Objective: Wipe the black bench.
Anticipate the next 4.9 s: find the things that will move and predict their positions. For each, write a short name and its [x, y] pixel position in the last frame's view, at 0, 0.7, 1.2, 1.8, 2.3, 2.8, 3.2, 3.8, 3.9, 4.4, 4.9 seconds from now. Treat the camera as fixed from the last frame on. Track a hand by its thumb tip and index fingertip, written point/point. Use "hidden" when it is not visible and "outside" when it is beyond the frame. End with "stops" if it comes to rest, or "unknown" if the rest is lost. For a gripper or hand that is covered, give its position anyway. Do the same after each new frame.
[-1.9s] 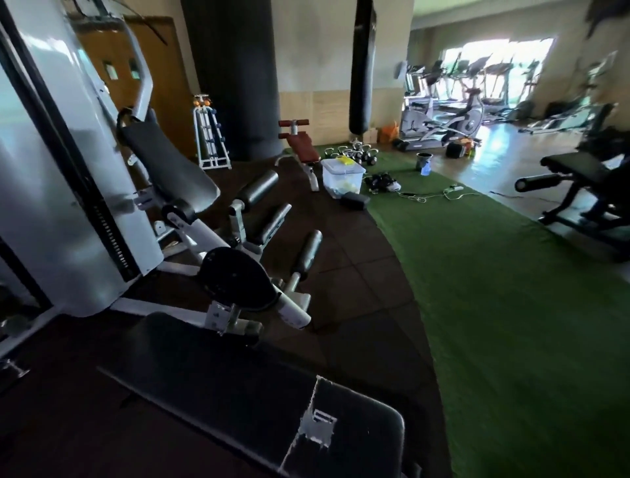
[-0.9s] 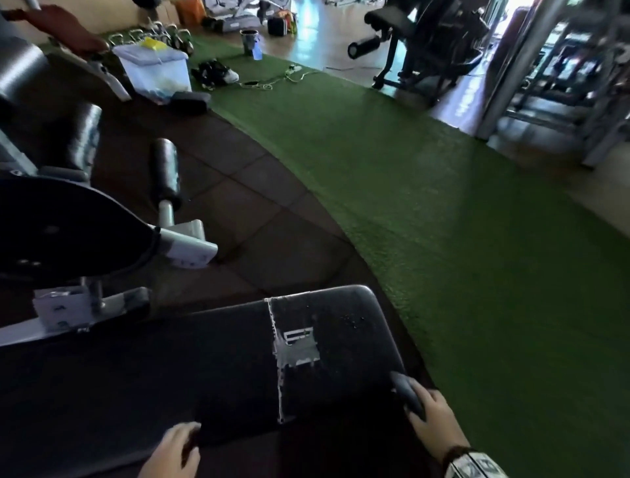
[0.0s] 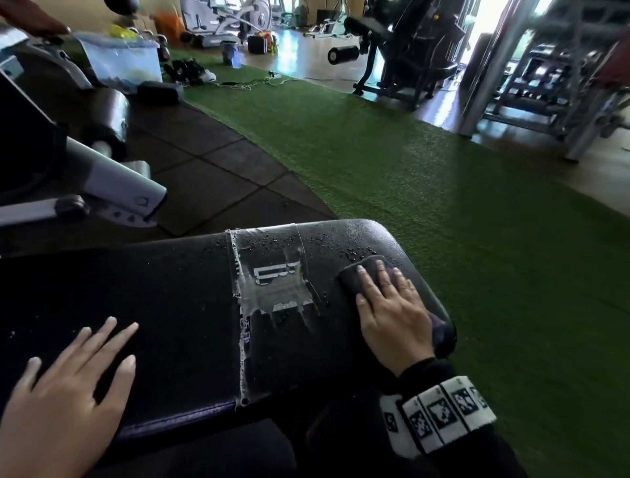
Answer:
grey cleaning cloth: [370, 284] [401, 284] [386, 332] [313, 329] [415, 306] [408, 269] [360, 223] [361, 254] [367, 237] [314, 258] [345, 224]
right hand: [360, 296]/[362, 275] [389, 294]/[388, 274] [390, 358]/[380, 325] [307, 362]/[296, 327] [422, 327]/[416, 294] [413, 275]/[404, 250] [361, 225]/[355, 208] [374, 270]/[348, 252] [375, 250]/[354, 230] [327, 275]/[300, 257] [348, 229]/[335, 210]

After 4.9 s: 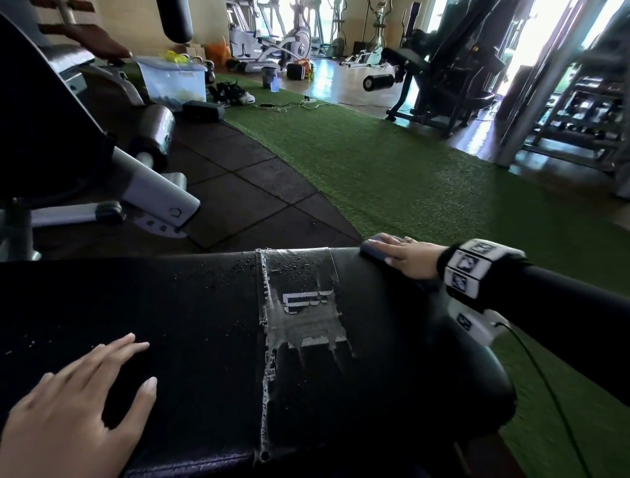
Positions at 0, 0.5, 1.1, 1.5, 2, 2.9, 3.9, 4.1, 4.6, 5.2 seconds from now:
grey cleaning cloth: [382, 252] [372, 266] [307, 246] [245, 254] [298, 265] [293, 258] [308, 301] [267, 300] [294, 405] [223, 364]
right hand: [386, 258]/[372, 236] [380, 281]/[354, 263] [305, 244]/[293, 241] [245, 260]/[226, 248] [313, 279]/[282, 266] [304, 269]/[274, 256] [317, 321]/[286, 296] [272, 318]/[247, 295] [317, 444]/[266, 434] [241, 390]/[197, 374]

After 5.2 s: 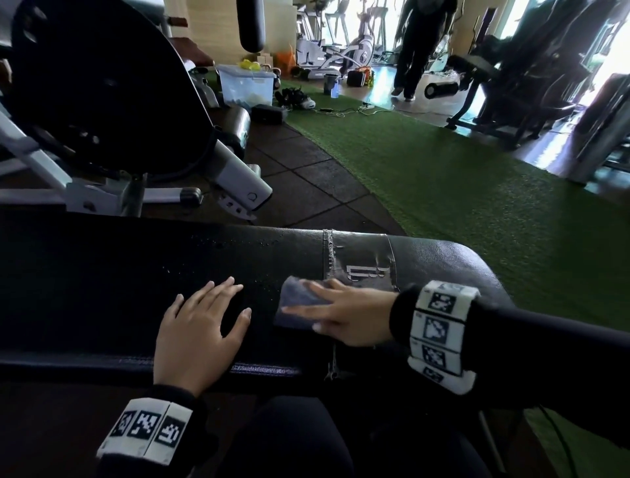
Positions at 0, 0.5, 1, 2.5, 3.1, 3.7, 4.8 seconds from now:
grey cleaning cloth: [302, 305] [376, 287] [300, 338] [301, 355] [186, 340] [269, 305] [209, 333]
left hand: [247, 312]/[243, 287] [246, 312]/[243, 288] [240, 311]/[240, 293] [341, 342]/[247, 361] [200, 348]/[146, 332] [285, 305]/[279, 268] [224, 347]/[227, 297]
right hand: [315, 326]/[283, 309] [387, 308]/[358, 286] [307, 363]/[268, 347] [388, 342]/[375, 318] [394, 339]/[380, 317] [389, 344]/[379, 319] [388, 343]/[376, 321]

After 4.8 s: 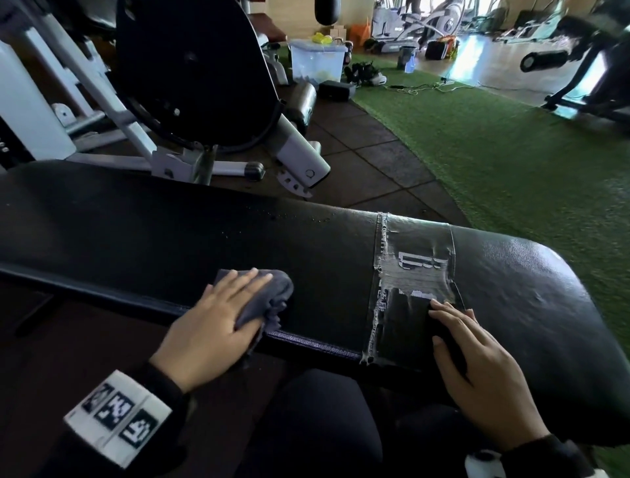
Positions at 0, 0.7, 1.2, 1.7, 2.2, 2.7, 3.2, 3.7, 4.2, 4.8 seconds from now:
grey cleaning cloth: [256, 299] [315, 275] [248, 252] [292, 202] [242, 240] [318, 226] [259, 224] [305, 196] [303, 208] [327, 215]
left hand: [268, 314]/[275, 268] [335, 291]/[330, 263] [271, 267]/[239, 221] [319, 193]/[299, 198] [261, 267]/[255, 218] [342, 233]/[333, 220] [282, 245]/[274, 207] [319, 190]/[300, 187] [182, 232]/[176, 219] [135, 239]/[112, 222]
right hand: [435, 340]/[425, 315] [417, 299]/[433, 274] [417, 273]/[436, 261] [409, 278]/[428, 272] [410, 279]/[431, 271] [410, 279]/[429, 274] [414, 268]/[439, 265] [362, 226]/[379, 227] [290, 209]/[290, 196] [316, 210]/[318, 207]

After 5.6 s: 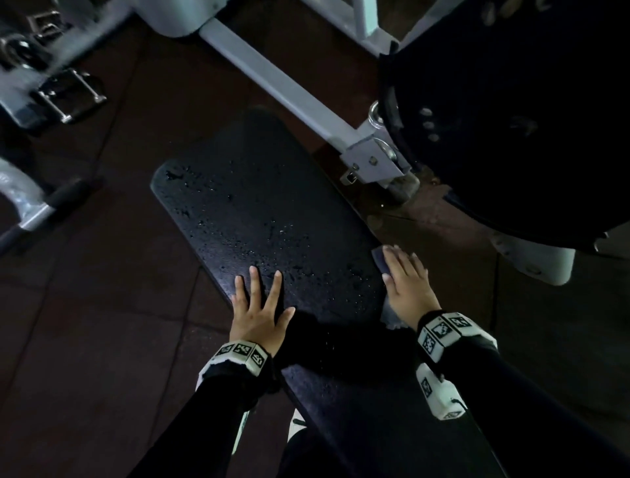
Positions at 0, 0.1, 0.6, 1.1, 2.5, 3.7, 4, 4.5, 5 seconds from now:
grey cleaning cloth: [395, 279] [381, 275] [423, 321] [362, 316] [360, 357] [282, 355] [353, 368] [287, 330] [354, 343]
left hand: [293, 305]/[275, 270] [294, 304]/[275, 271] [294, 305]/[276, 273] [295, 305]/[277, 272] [374, 339]/[349, 309] [306, 355]/[288, 323] [383, 387]/[378, 349] [312, 330]/[296, 303] [379, 362]/[378, 323]
right hand: [384, 273]/[387, 248] [371, 276]/[366, 252] [408, 347]/[401, 312] [359, 362]/[336, 312] [421, 340]/[422, 307] stops

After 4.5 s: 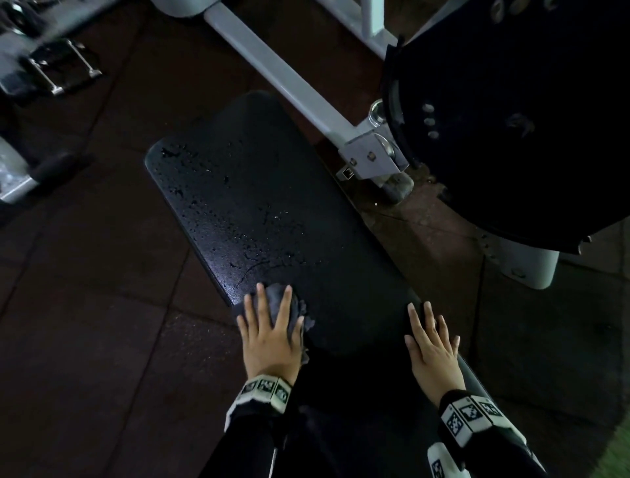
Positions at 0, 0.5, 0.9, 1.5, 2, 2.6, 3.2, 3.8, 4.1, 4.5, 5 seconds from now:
grey cleaning cloth: [276, 316] [341, 332] [294, 307] [250, 308] [204, 239] [277, 266] [249, 215] [230, 252] [269, 233] [287, 255] [290, 269]
left hand: [300, 317]/[286, 290] [365, 352]/[366, 314] [317, 313]/[294, 284] [261, 308]/[222, 301] [224, 244]/[190, 222] [287, 280]/[282, 254] [270, 218]/[252, 194] [247, 254]/[231, 239] [288, 234]/[267, 214] [260, 241]/[253, 217] [236, 227]/[223, 197]
right hand: [407, 336]/[412, 305] [407, 335]/[412, 304] [407, 335]/[411, 305] [406, 337]/[412, 305] [406, 339]/[410, 307] [406, 338]/[411, 306] [406, 337]/[412, 305] [406, 338]/[411, 306] [405, 337]/[412, 304] [351, 299]/[360, 279] [290, 285]/[297, 251]

